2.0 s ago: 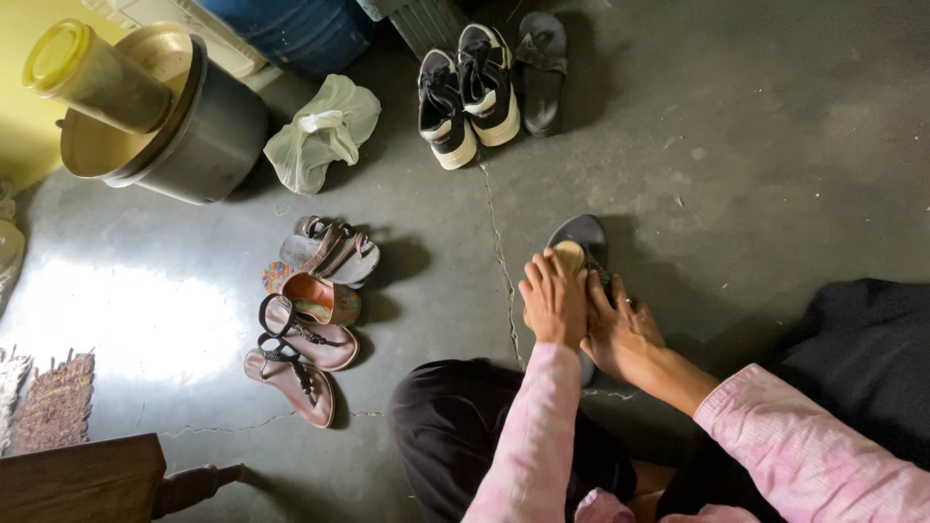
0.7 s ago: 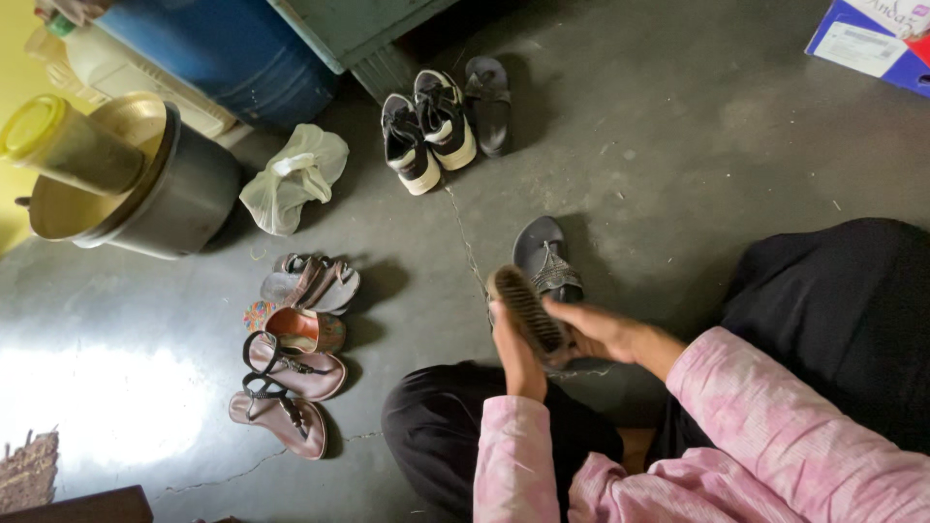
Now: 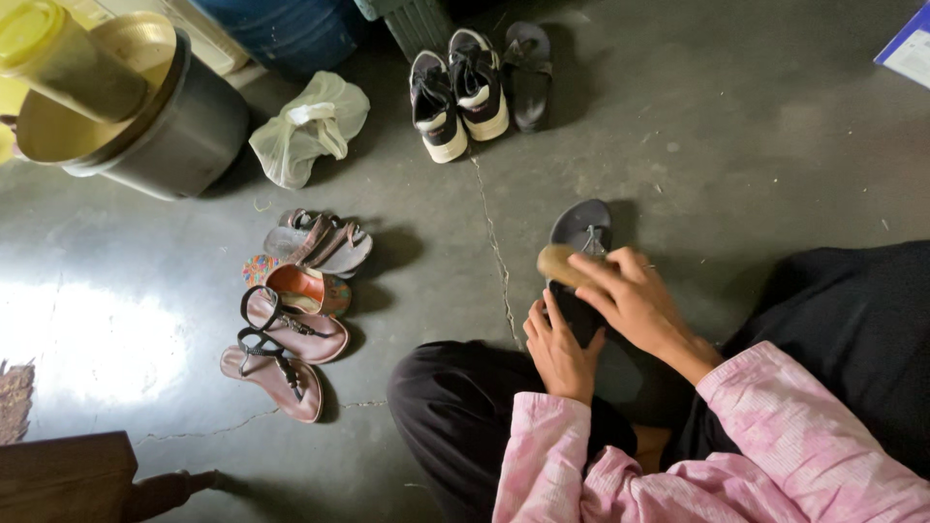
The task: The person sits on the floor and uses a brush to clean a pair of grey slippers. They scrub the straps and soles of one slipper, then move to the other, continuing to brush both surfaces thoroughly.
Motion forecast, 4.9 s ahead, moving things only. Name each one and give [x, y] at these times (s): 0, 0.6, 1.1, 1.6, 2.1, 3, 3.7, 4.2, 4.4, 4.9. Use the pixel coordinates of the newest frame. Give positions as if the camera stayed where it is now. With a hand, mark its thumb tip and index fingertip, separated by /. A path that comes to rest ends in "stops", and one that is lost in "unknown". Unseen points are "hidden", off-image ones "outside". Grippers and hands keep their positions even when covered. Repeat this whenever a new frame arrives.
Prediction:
wooden shoe brush: [577, 270] [603, 245] [580, 281] [570, 315] [615, 244] [622, 260] [597, 255] [586, 291] [586, 307] [608, 277]
grey thong slipper: [580, 276] [576, 271] [576, 268] [573, 268] [583, 287] [589, 275] [598, 278] [602, 277] [604, 279] [613, 275]
left hand: [604, 335]/[544, 290] [603, 334]/[541, 293] [596, 340]/[537, 306] [586, 334]/[525, 310] [569, 330]/[537, 303] [579, 318]/[540, 307] [580, 325]/[532, 306] [582, 328]/[540, 303] [585, 330]/[547, 304] [593, 330]/[552, 304]
right hand: [582, 293]/[576, 258] [603, 270]/[596, 242] [588, 308]/[576, 276] [582, 339]/[566, 307] [623, 263]/[613, 225] [633, 286]/[596, 276] [595, 289]/[573, 273] [590, 346]/[575, 306] [578, 360]/[581, 302] [578, 318]/[578, 283]

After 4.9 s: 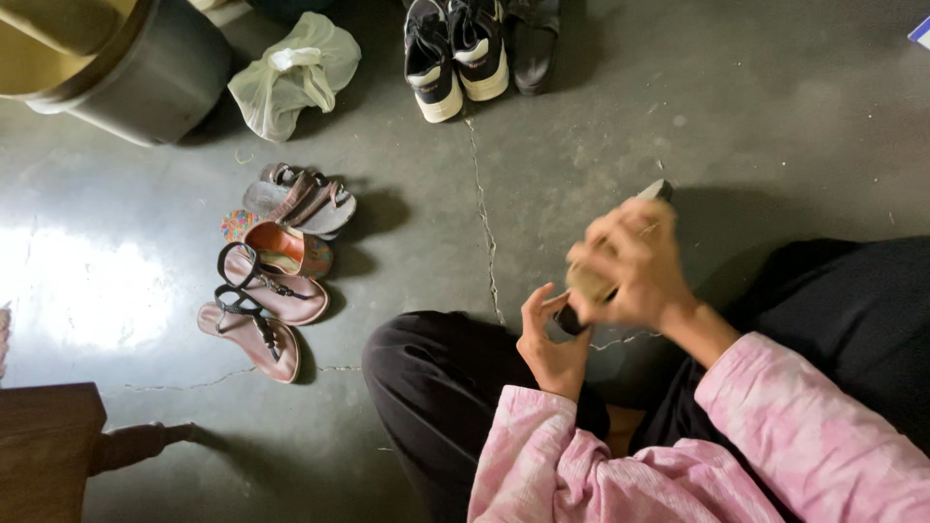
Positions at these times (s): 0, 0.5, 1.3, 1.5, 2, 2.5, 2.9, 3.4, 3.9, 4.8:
wooden shoe brush: [606, 260] [595, 303] [606, 292] [634, 226] [662, 181] [711, 179] [707, 187] [694, 177] [704, 174] [744, 144]
grey thong slipper: [612, 259] [617, 257] [607, 260] [599, 275] [598, 269] [597, 243] [585, 225] [578, 218] [610, 166] [690, 200]
left hand: [585, 314]/[545, 284] [587, 315]/[546, 282] [573, 314]/[547, 285] [584, 316]/[551, 291] [577, 310]/[537, 286] [561, 302]/[524, 267] [604, 231]/[557, 194] [614, 228]/[554, 169] [635, 211]/[601, 125] [702, 96]/[688, 95]
right hand: [571, 302]/[573, 264] [567, 343]/[565, 302] [565, 335]/[567, 297] [577, 261]/[585, 235] [624, 196]/[633, 178] [739, 123]/[708, 136] [766, 135]/[732, 146] [755, 139]/[706, 151] [754, 117]/[710, 119] [725, 174]/[746, 97]

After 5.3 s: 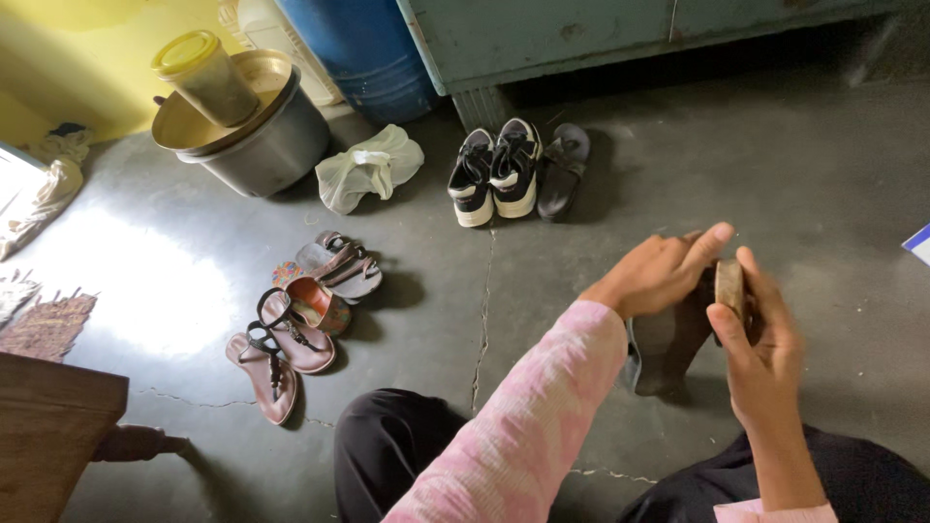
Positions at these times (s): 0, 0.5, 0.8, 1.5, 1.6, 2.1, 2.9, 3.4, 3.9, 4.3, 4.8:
wooden shoe brush: [729, 298] [760, 298] [714, 313] [755, 282] [754, 298] [718, 329] [664, 310] [637, 337] [622, 227] [596, 294] [633, 350]
grey thong slipper: [673, 331] [691, 327] [657, 322] [687, 329] [690, 331] [669, 334] [614, 332] [571, 344] [560, 349] [575, 357] [587, 337]
left hand: [713, 235]/[707, 239] [739, 232]/[738, 258] [691, 215]/[695, 232] [733, 246]/[729, 210] [737, 240]/[730, 208] [713, 253]/[713, 228] [630, 263]/[647, 253] [550, 258]/[586, 270] [514, 254]/[546, 265] [532, 254]/[556, 279] [572, 259]/[569, 260]
right hand: [713, 312]/[736, 266] [749, 308]/[769, 267] [718, 289]/[724, 260] [743, 294]/[763, 253] [751, 290]/[761, 253] [721, 302]/[719, 276] [662, 303]/[669, 268] [640, 307]/[649, 288] [576, 247]/[727, 153] [558, 292]/[600, 233] [596, 344]/[641, 310]

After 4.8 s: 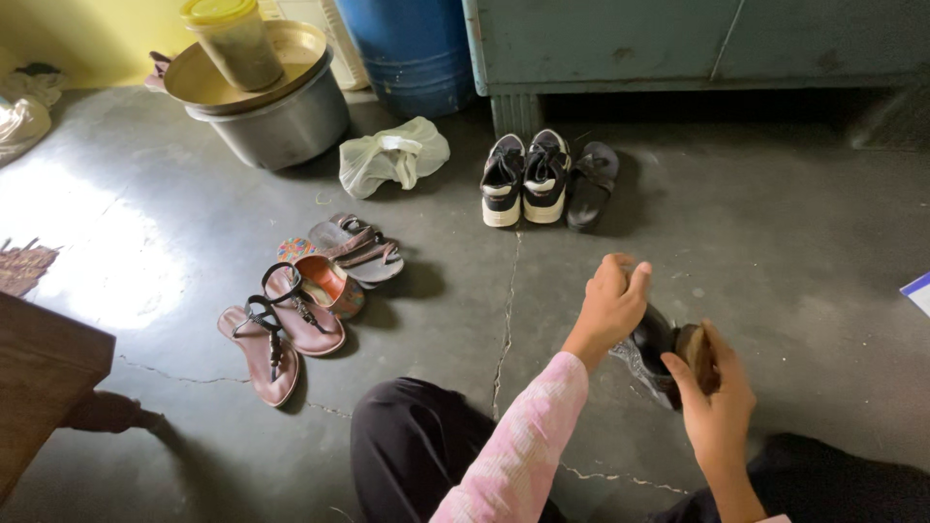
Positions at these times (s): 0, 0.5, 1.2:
wooden shoe brush: [697, 357] [696, 347] [708, 333]
left hand: [644, 263]/[630, 264] [644, 257]/[634, 252] [653, 263]/[658, 239]
right hand: [661, 349]/[705, 320] [664, 342]/[703, 306] [670, 333]/[707, 288]

